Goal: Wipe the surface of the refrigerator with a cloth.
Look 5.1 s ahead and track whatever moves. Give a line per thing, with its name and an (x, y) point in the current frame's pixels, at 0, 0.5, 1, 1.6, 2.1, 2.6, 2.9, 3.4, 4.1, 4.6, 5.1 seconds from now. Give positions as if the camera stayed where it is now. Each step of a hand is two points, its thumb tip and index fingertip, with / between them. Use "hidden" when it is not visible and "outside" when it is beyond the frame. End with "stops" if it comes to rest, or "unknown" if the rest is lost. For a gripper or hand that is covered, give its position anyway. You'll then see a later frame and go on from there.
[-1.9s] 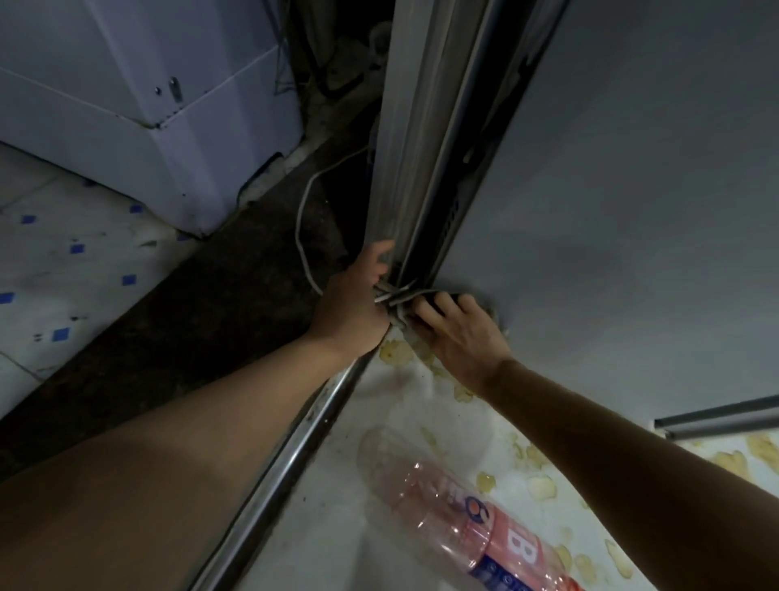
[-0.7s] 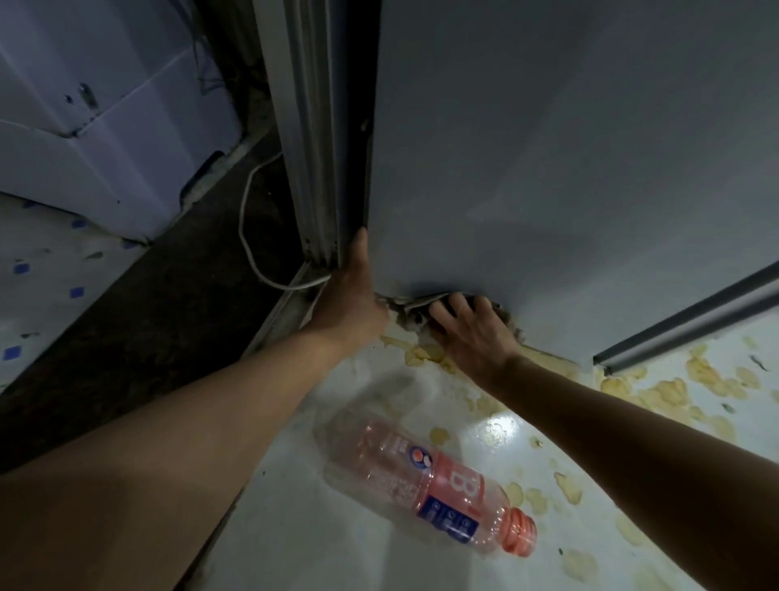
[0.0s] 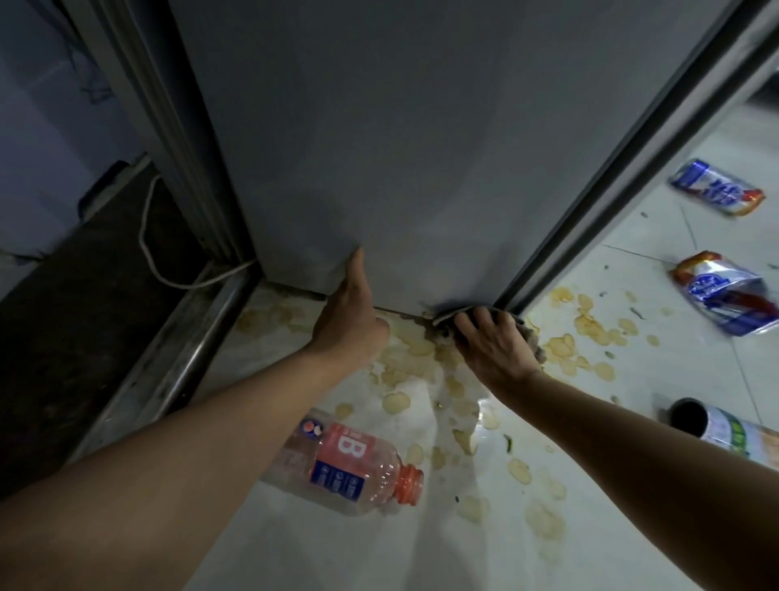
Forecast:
gray-brown cleaning cloth: (482, 324) (520, 338) (529, 322) (512, 319) (542, 298) (631, 209) (770, 65) outside outside outside outside
left hand: (373, 317)/(357, 242) (429, 323)/(432, 250) (464, 316)/(503, 262) (476, 296)/(507, 273) (494, 286)/(528, 258) (499, 198)/(619, 119) (502, 189)/(602, 120) (579, 26)/outside unknown
right hand: (472, 347)/(455, 319) (524, 368)/(525, 344) (517, 333)/(537, 313) (488, 334)/(523, 315) (517, 299)/(551, 294) (604, 202)/(649, 197) (756, 44)/outside outside outside outside outside

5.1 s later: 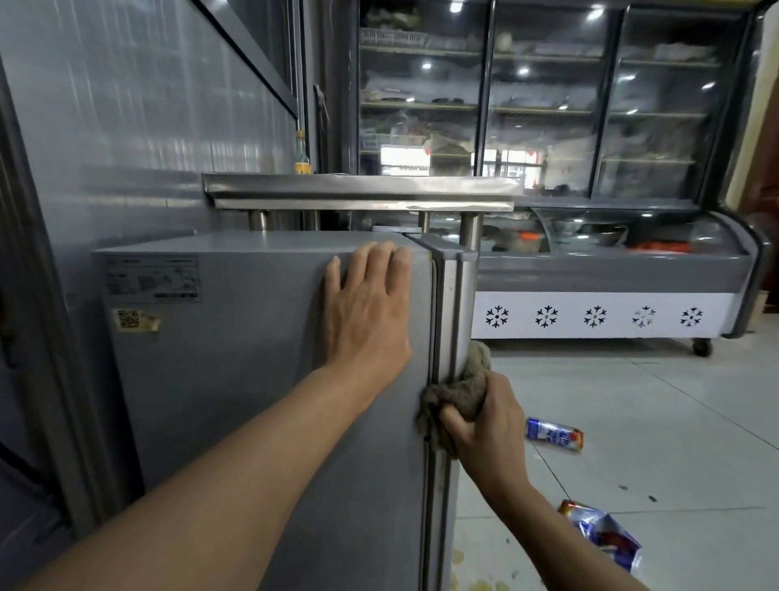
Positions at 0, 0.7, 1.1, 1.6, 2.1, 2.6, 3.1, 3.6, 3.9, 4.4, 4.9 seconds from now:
gray-brown cleaning cloth: (455, 396) (455, 261) (469, 257) (568, 182) outside (664, 96) (550, 133) (516, 161) (464, 219) (443, 234) (423, 238)
left hand: (389, 316)/(403, 245) (389, 302)/(399, 263) (391, 295)/(403, 263) (450, 233)/(436, 201) (675, 72)/(618, 70) (572, 119)/(521, 113) (535, 135)/(485, 122) (588, 163)/(515, 130) (560, 223)/(488, 180) (495, 269)/(449, 226) (467, 281)/(452, 255)
right hand: (440, 402)/(460, 383) (459, 259)/(456, 241) (472, 242)/(472, 241) (575, 176)/(560, 172) outside (675, 95)/(636, 96) (561, 132)/(533, 133) (537, 169)/(502, 156) (502, 240)/(465, 220) (468, 242)/(436, 237) (441, 243)/(419, 230)

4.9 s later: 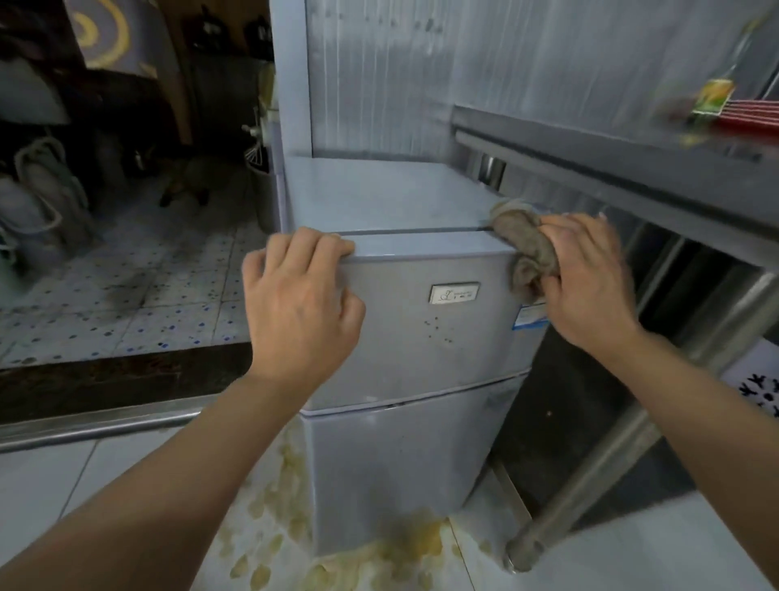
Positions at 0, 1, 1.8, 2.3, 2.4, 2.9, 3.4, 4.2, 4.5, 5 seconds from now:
gray-brown cleaning cloth: (526, 244) (527, 340) (494, 315) (486, 271) (451, 270) (502, 278) (413, 281) (303, 364) (355, 302) (410, 310)
left hand: (341, 292)/(338, 252) (360, 291)/(340, 241) (359, 292)/(342, 242) (328, 292)/(342, 236) (316, 298)/(338, 236) (294, 341)/(288, 272) (264, 360)/(266, 299) (261, 391)/(253, 342) (310, 380)/(293, 334) (329, 367)/(295, 337)
right hand: (551, 267)/(546, 231) (501, 361)/(536, 325) (447, 337)/(505, 295) (455, 290)/(502, 257) (407, 297)/(451, 259) (458, 293)/(511, 268) (374, 313)/(413, 270) (313, 396)/(285, 383) (359, 338)/(355, 300) (401, 343)/(416, 303)

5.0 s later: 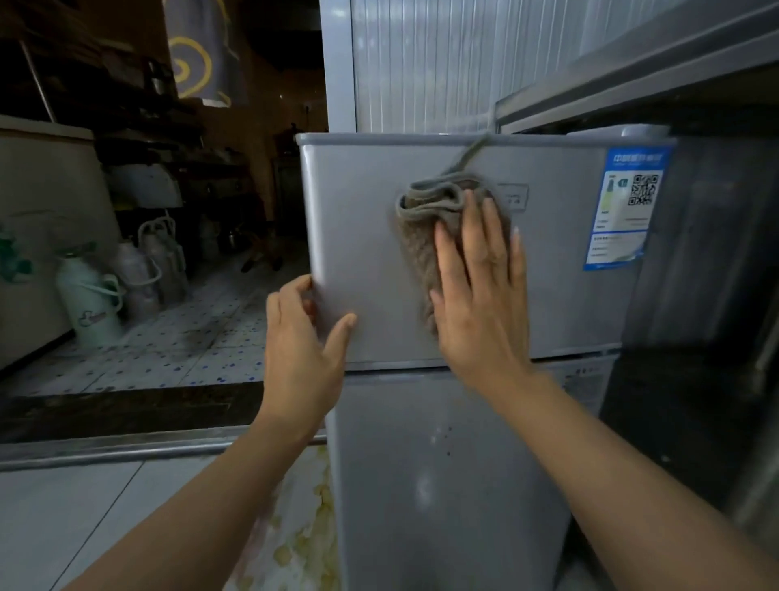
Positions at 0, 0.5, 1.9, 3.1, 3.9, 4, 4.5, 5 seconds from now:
gray-brown cleaning cloth: (444, 225) (609, 276) (496, 365) (571, 366) (330, 368) (337, 419) (373, 392) (425, 431)
left hand: (351, 309)/(316, 272) (348, 310)/(322, 289) (329, 364)/(329, 354) (333, 363)/(330, 356) (249, 396)/(258, 379) (250, 406)/(259, 390) (304, 434)/(311, 411) (357, 436)/(329, 427)
right hand: (437, 277)/(450, 210) (561, 296)/(625, 269) (463, 395)/(489, 355) (562, 385)/(568, 360) (326, 411)/(310, 389) (325, 458)/(317, 443) (395, 420)/(359, 402) (447, 462)/(414, 443)

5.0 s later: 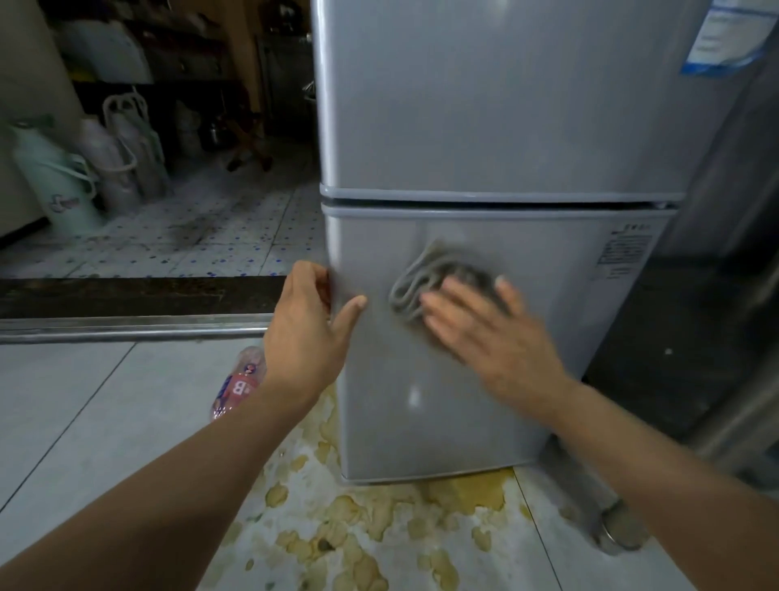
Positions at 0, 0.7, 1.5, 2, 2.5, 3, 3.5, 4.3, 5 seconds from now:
gray-brown cleaning cloth: (441, 288) (528, 238) (570, 341) (641, 253) (559, 403) (523, 383) (497, 329) (392, 422) (361, 405)
left hand: (362, 291)/(330, 281) (360, 295)/(333, 284) (360, 296)/(335, 287) (360, 297)/(337, 286) (361, 297)/(337, 288) (357, 351)/(341, 342) (357, 350)/(338, 343) (309, 403)/(321, 379) (280, 422)/(286, 398)
right hand: (462, 321)/(427, 299) (509, 291)/(527, 238) (533, 367)/(570, 334) (615, 266)/(683, 236) (561, 402)/(590, 388) (492, 399)/(520, 383) (468, 346)/(501, 322) (414, 461)/(375, 436) (341, 431)/(332, 416)

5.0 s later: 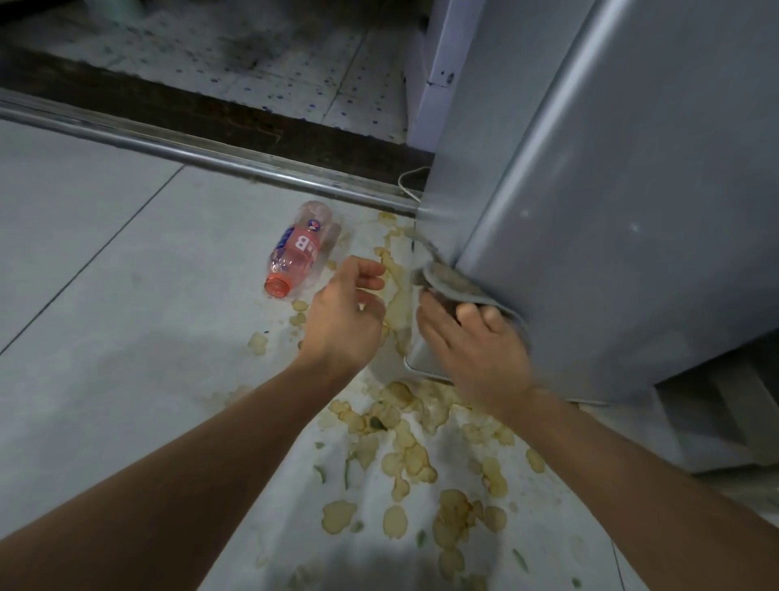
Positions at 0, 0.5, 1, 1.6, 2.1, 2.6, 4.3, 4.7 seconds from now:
gray-brown cleaning cloth: (469, 299) (442, 357) (482, 363) (523, 384) (591, 345) (646, 342) hidden (461, 381)
left hand: (371, 293)/(381, 266) (387, 312)/(407, 286) (435, 319)/(438, 294) (470, 317)/(439, 288) (468, 316)/(439, 297) stops
right hand: (441, 322)/(426, 302) (430, 390)/(393, 359) (483, 387)/(459, 375) (529, 406)/(511, 398) (602, 360)/(582, 357) (655, 359)/(649, 356) unknown

